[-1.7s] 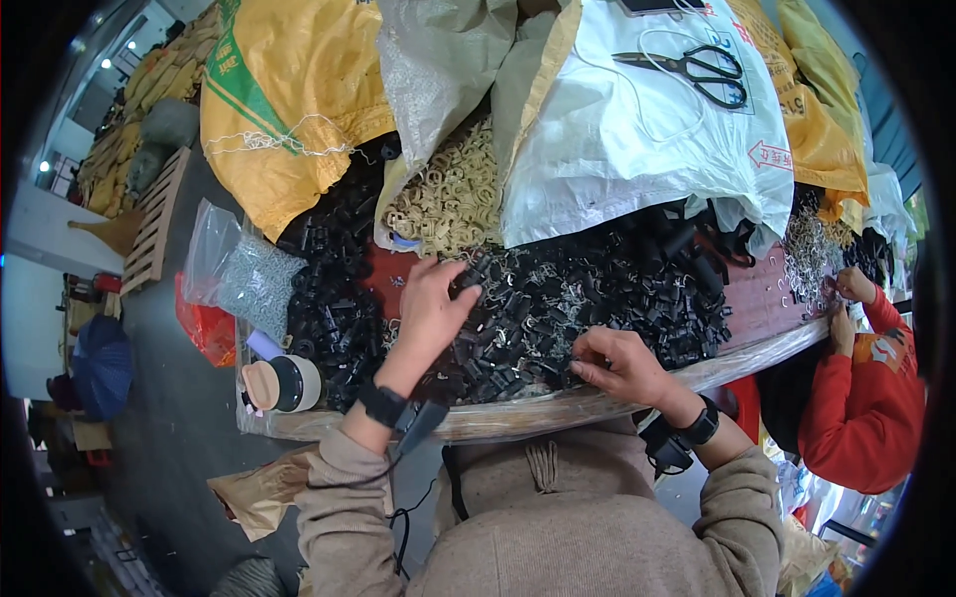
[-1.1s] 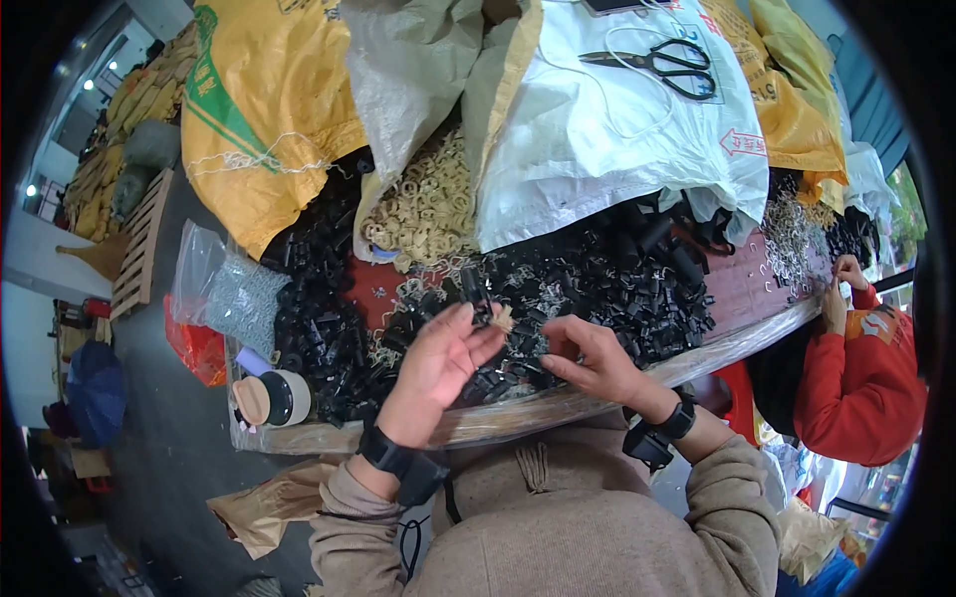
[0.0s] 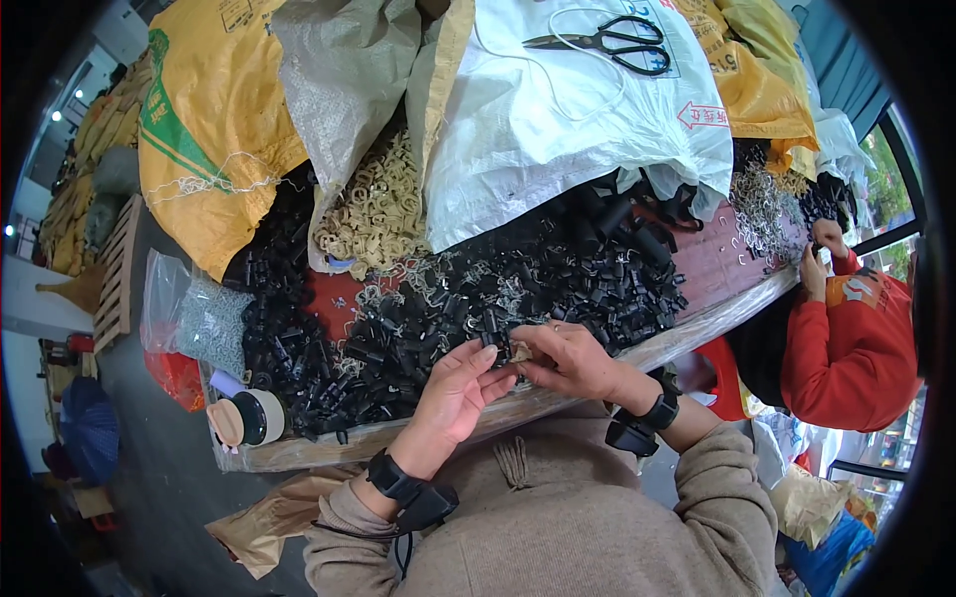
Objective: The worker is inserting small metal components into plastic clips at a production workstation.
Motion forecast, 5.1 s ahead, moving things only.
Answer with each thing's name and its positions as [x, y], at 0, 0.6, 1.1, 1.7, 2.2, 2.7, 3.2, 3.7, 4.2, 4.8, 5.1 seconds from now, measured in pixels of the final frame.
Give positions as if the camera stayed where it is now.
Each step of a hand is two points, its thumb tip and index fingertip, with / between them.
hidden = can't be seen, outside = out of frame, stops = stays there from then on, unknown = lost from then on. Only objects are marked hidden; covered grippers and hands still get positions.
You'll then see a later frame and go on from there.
black plastic clip body: [497, 343] [506, 346] [516, 346] [516, 343] [529, 343] [534, 341] [538, 346] [527, 346] [518, 346] [529, 363] hidden
beige plastic ring insert: [520, 352] [532, 341] [524, 359] [517, 358] [530, 356] [536, 357] [539, 359] [524, 359] [516, 353] hidden hidden
black cylindrical plastic sleeve: [653, 246] [653, 246] [653, 246] [653, 246] [653, 246] [653, 246] [653, 246] [655, 242] [635, 291] [555, 361] [559, 364]
left hand: [487, 351]/[494, 343] [501, 359]/[505, 349] [510, 364]/[521, 354] [507, 357]/[516, 354] [522, 354]/[528, 348] [527, 354]/[534, 347] [533, 353]/[547, 356] [519, 353]/[527, 348] [507, 347]/[514, 336] [530, 363]/[532, 349] [540, 359]/[544, 344]
right hand: [524, 368]/[521, 342] [544, 343]/[544, 341] [530, 356]/[531, 357] [616, 292]/[627, 288] [599, 308]/[599, 315] [546, 346]/[546, 344] [592, 321]/[595, 301] [669, 256]/[677, 233] [647, 262]/[619, 266] [555, 362]/[545, 343] [558, 348]/[546, 330]

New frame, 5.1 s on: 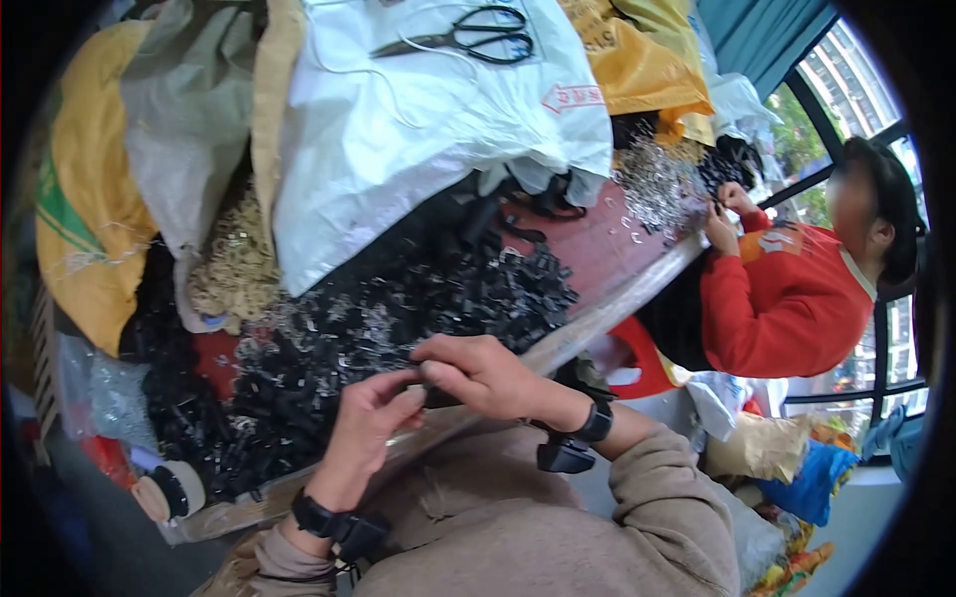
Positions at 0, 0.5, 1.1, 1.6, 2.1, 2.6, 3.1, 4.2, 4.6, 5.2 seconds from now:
black cylindrical plastic sleeve: [439, 391] [445, 405] [446, 387] [459, 402] [461, 395] [418, 412] [457, 409] hidden hidden hidden
left hand: [418, 390]/[422, 372] [417, 388]/[411, 363] [436, 397]/[428, 364] [434, 395]/[430, 364] [434, 384]/[433, 359] [388, 352]/[408, 319] [453, 388]/[469, 351] [520, 273]/[530, 250] [512, 265]/[521, 243] [509, 263]/[523, 239]
right hand: [428, 379]/[415, 361] [455, 445]/[399, 386] [452, 418]/[409, 362] [468, 394]/[427, 377] [469, 371]/[432, 361] [413, 407]/[394, 404] [443, 434]/[410, 417] [600, 409]/[594, 393] [585, 329]/[585, 308] [541, 276]/[545, 258]

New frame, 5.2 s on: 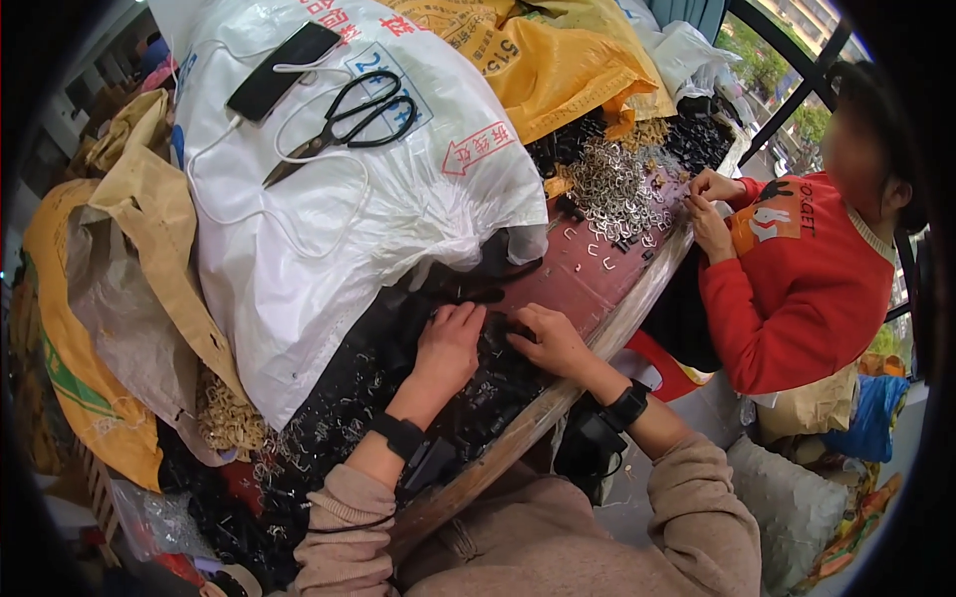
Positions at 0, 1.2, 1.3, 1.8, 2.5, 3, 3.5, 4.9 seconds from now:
left hand: [474, 338]/[482, 310] [472, 320]/[474, 319] [473, 324]/[475, 320] [474, 397]/[472, 390] [429, 437]/[425, 434] [428, 443]/[426, 439] [431, 445]/[430, 443] [196, 432]/[184, 418]
right hand: [511, 343]/[511, 322] [500, 370]/[492, 337] [501, 369]/[492, 338] [486, 394]/[486, 392] [442, 429]/[443, 432] [446, 431]/[443, 436] [443, 440]/[443, 443] [499, 398]/[502, 397]

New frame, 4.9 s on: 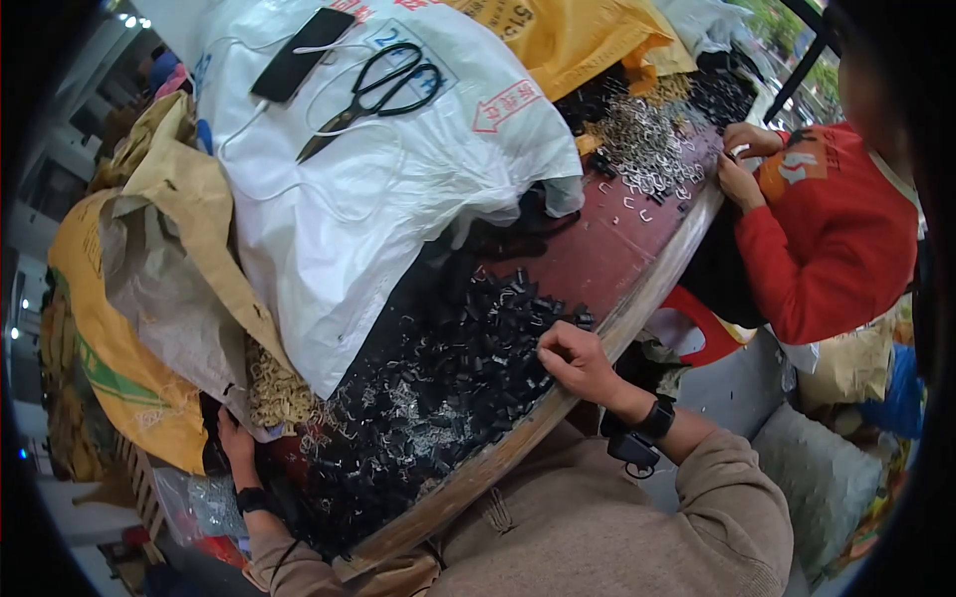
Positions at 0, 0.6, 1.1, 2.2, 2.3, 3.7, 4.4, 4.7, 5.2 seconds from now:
black plastic clip body: hidden hidden hidden [332, 482] [337, 479] [431, 462] [446, 468] [450, 462] [453, 457]
left hand: [239, 416]/[226, 403] [267, 440]/[248, 433] [268, 453]/[254, 450] [310, 483]/[321, 457] [317, 481]/[326, 456] [421, 464]/[430, 452] [441, 467]/[449, 458] [449, 466]/[456, 455] [448, 464]/[459, 451]
right hand: [545, 352]/[548, 351] [537, 360]/[541, 356] [540, 359]/[541, 354] [505, 402]/[507, 399] [495, 414]/[498, 410] [452, 478]/[453, 468] [460, 476]/[464, 467] [467, 473]/[468, 465] [465, 467]/[462, 461]

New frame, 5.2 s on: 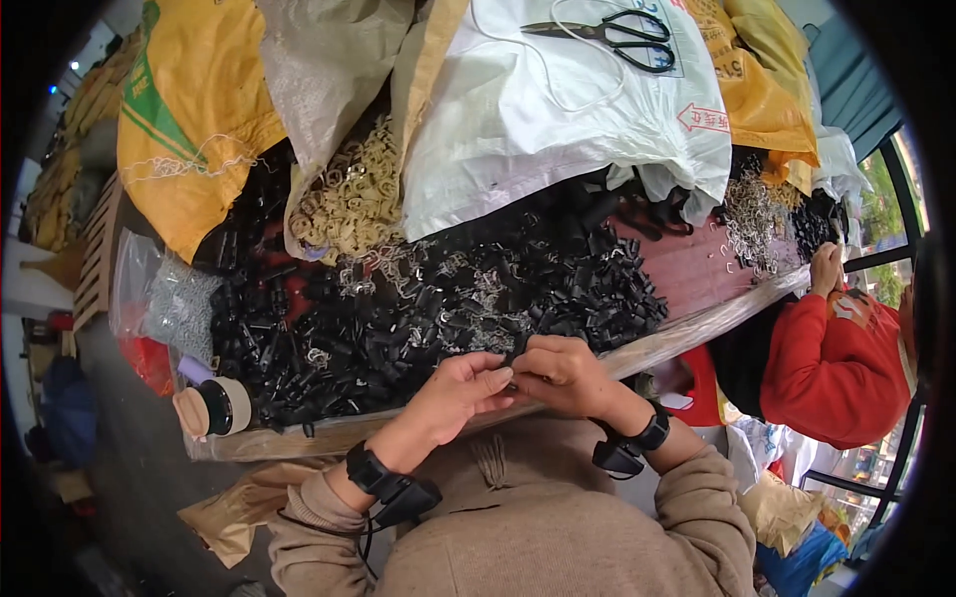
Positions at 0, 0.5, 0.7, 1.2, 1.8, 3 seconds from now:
black plastic clip body: [511, 366] [476, 348] [470, 344] [458, 364] [458, 350] [484, 330]
left hand: [502, 370]/[511, 363] [461, 357]/[475, 350] [453, 354]/[466, 349] [436, 358]/[455, 352] [431, 347]/[453, 339] [469, 339]/[481, 326]
right hand: [520, 380]/[524, 372] [501, 291]/[502, 282] [499, 296]/[499, 283] [480, 294]/[478, 279] [500, 279]/[503, 270] [515, 326]/[519, 328]

